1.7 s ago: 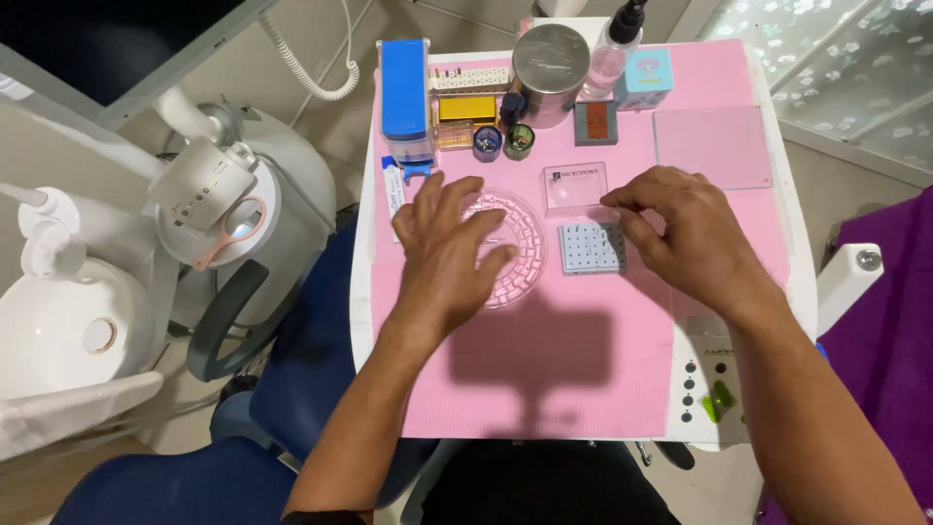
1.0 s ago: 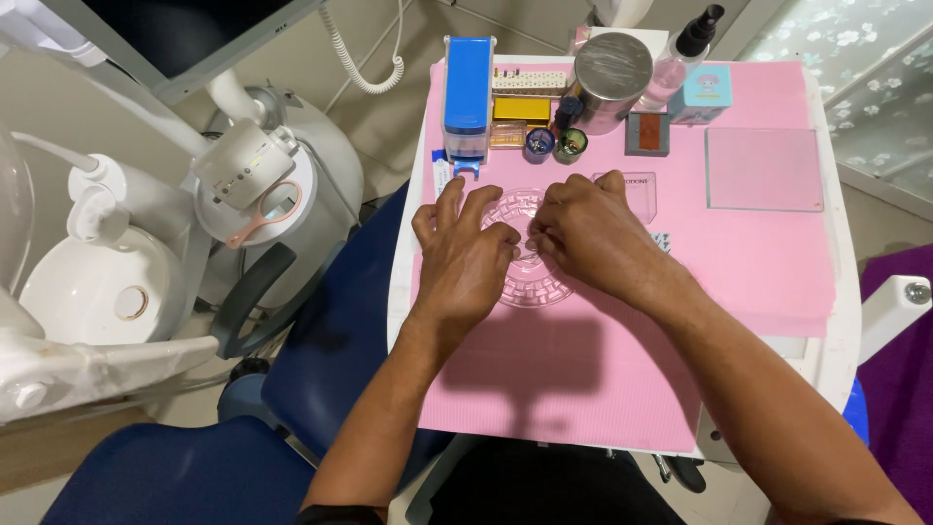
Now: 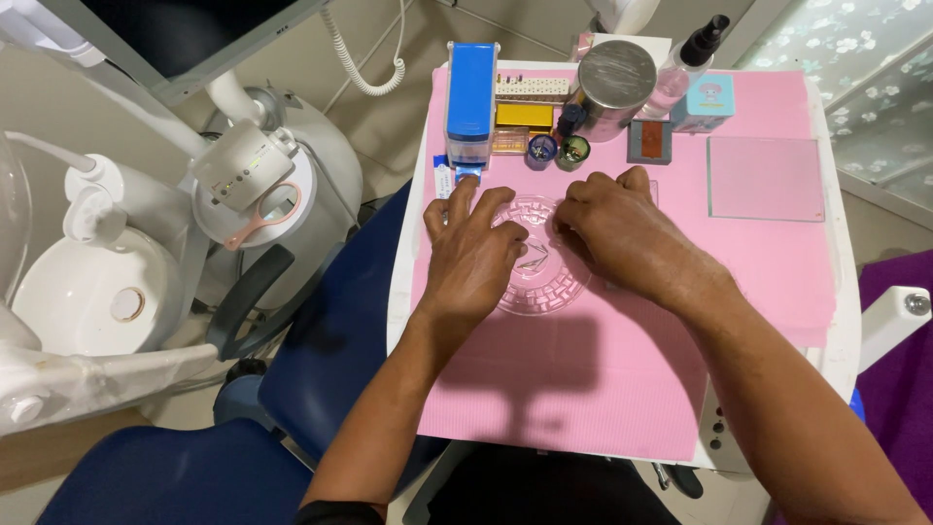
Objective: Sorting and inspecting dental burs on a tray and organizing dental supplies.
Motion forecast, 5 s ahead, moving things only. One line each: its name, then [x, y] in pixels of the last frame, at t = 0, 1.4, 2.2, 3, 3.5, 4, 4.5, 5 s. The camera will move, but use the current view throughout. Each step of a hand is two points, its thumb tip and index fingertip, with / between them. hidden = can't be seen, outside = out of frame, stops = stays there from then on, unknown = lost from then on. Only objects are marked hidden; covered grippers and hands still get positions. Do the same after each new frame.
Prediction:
small metal dental bur: hidden hidden hidden hidden [570, 237] [599, 239] [629, 240] [664, 235]
left hand: [521, 248]/[522, 242] [527, 251]/[524, 249] [520, 243]/[518, 243] [534, 254]/[529, 252] [563, 239]/[559, 240] [588, 240]/[587, 235] [616, 244]/[616, 240] [578, 202]/[582, 204]
right hand: [560, 234]/[566, 237] [566, 244]/[563, 243] [547, 246]/[552, 247] [550, 258]/[555, 244] [575, 249]/[583, 231] [609, 246]/[615, 244] [634, 248]/[639, 250] [673, 247]/[672, 248]

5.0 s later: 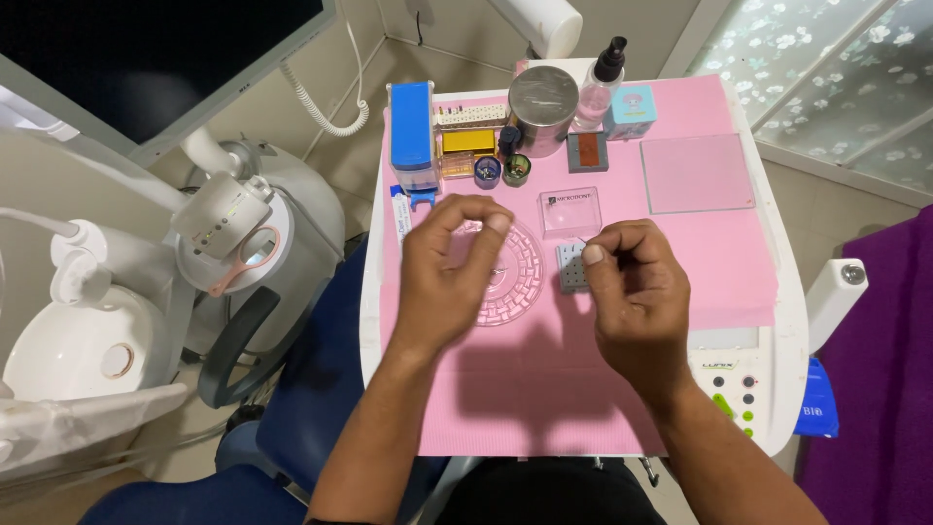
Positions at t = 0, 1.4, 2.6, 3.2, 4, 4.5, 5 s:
small metal dental bur: [583, 242] [583, 239] [590, 244] [589, 249] [602, 250] [602, 250] hidden
left hand: [502, 220]/[508, 221] [571, 243]/[580, 240] [581, 251]/[584, 256] [518, 248]/[512, 224] [517, 245]/[514, 224] [501, 243]/[497, 226] [556, 286]/[537, 233]
right hand: [592, 252]/[592, 253] [593, 242]/[569, 251] [599, 246]/[597, 244] [599, 246]/[596, 236] [613, 232]/[596, 223] [620, 241]/[589, 233] [599, 251]/[596, 242]

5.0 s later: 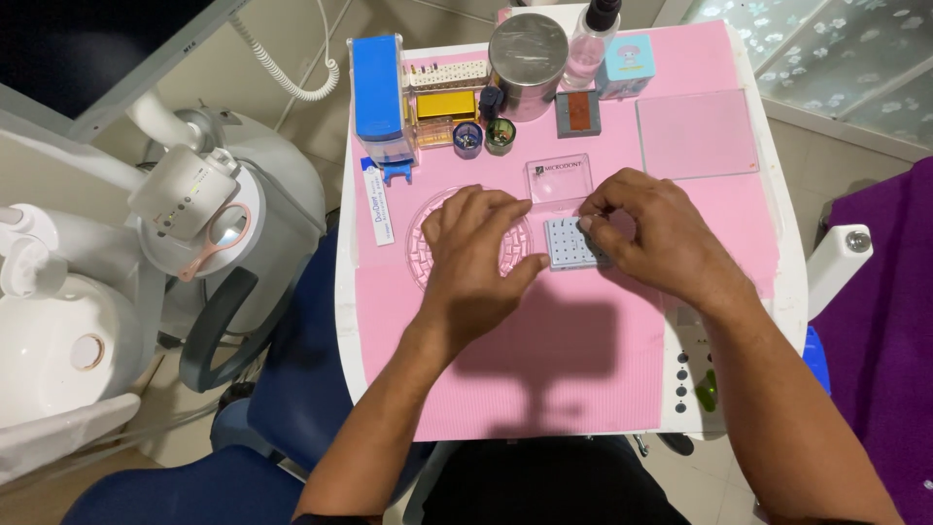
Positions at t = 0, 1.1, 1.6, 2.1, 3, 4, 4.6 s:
left hand: [545, 266]/[524, 208] [568, 279]/[549, 221] [568, 280]/[549, 222] [567, 280]/[548, 222] [445, 273]/[440, 264] [423, 252]/[421, 230] [439, 241]/[452, 237]
right hand: [592, 225]/[588, 216] [614, 252]/[609, 239] [615, 254]/[602, 237] [638, 258]/[606, 249] [527, 261]/[530, 250] [467, 245]/[471, 221] [472, 252]/[471, 242]

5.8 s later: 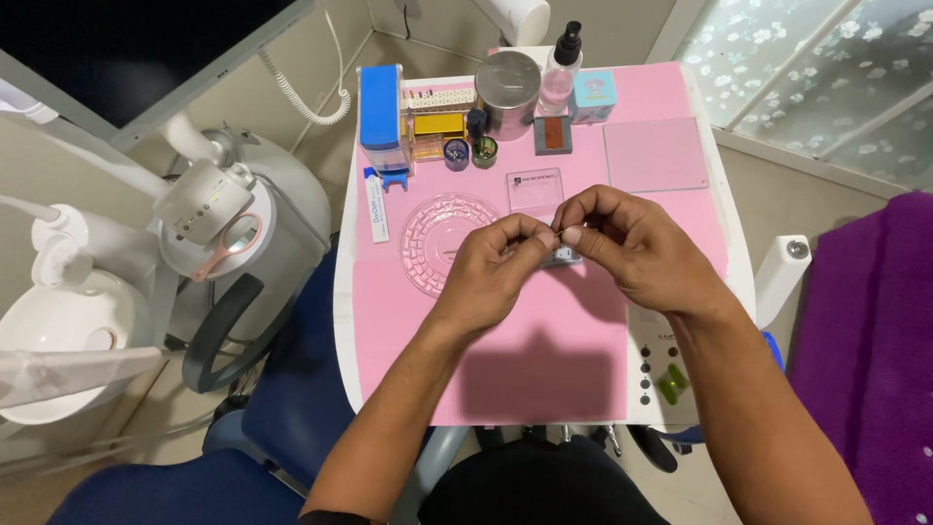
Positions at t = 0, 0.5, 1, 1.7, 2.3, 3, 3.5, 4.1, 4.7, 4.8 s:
small metal dental bur: [558, 236] [588, 233] [574, 227] [556, 227] [553, 228] hidden hidden hidden hidden hidden
left hand: [547, 238]/[556, 245] [577, 236]/[587, 244] [558, 229]/[572, 239] [548, 278]/[525, 212] [548, 278]/[528, 229] stops
right hand: [567, 235]/[564, 232] [597, 229]/[589, 227] [585, 221]/[575, 221] [566, 220]/[559, 217] [562, 226]/[557, 218] [581, 223]/[558, 218] [560, 227]/[560, 221] [545, 219]/[555, 215] [574, 217]/[557, 212] [570, 225]/[551, 219]

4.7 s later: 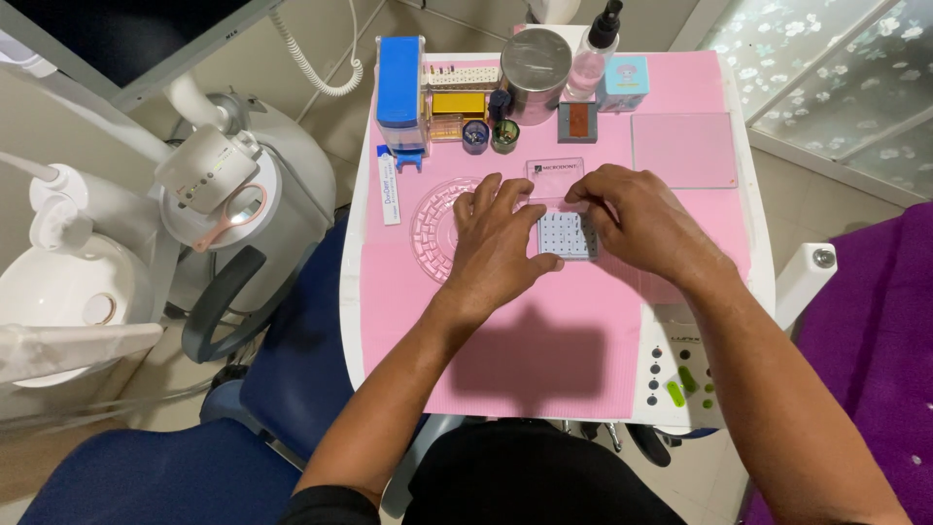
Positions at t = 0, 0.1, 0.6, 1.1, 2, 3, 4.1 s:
small metal dental bur: hidden hidden hidden hidden hidden [515, 222] [586, 216]
left hand: [558, 273]/[541, 218] [558, 272]/[541, 217] [540, 266]/[524, 205] [461, 249]/[456, 244] [461, 248]/[458, 245] [507, 226]/[507, 227] [560, 215]/[583, 230]
right hand: [591, 206]/[574, 199] [586, 213]/[567, 206] [597, 206]/[577, 197] [506, 239]/[507, 232] [483, 250]/[492, 240] [522, 225]/[524, 219] [601, 211]/[597, 215]

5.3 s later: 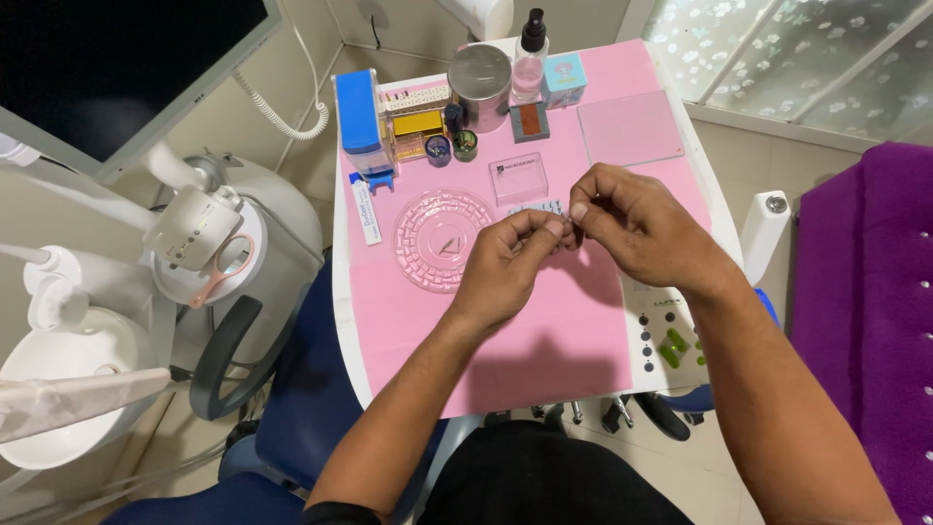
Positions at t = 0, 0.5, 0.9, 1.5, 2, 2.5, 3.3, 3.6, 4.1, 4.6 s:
small metal dental bur: [569, 222] [548, 273] [544, 255] [521, 226] [524, 223] hidden hidden hidden hidden hidden
small metal dental bur: [453, 246] [453, 246] [453, 246] [453, 246] [453, 246] [453, 246] [453, 246] [458, 244] [466, 240] [474, 236]
left hand: [556, 225]/[572, 232] [538, 277]/[552, 280] [539, 266]/[551, 270] [529, 277]/[532, 259] [531, 275]/[533, 258] [531, 275]/[533, 258] [397, 238]/[395, 226] [388, 242]/[384, 228] [384, 242]/[379, 225] [458, 236]/[474, 233]
right hand: [576, 209]/[575, 220] [556, 266]/[552, 264] [554, 252]/[550, 244] [524, 224]/[524, 219] [531, 218]/[526, 213] [539, 223]/[521, 220] [457, 254]/[456, 248] [455, 248]/[446, 246] [455, 264]/[462, 256] [468, 227]/[470, 226]

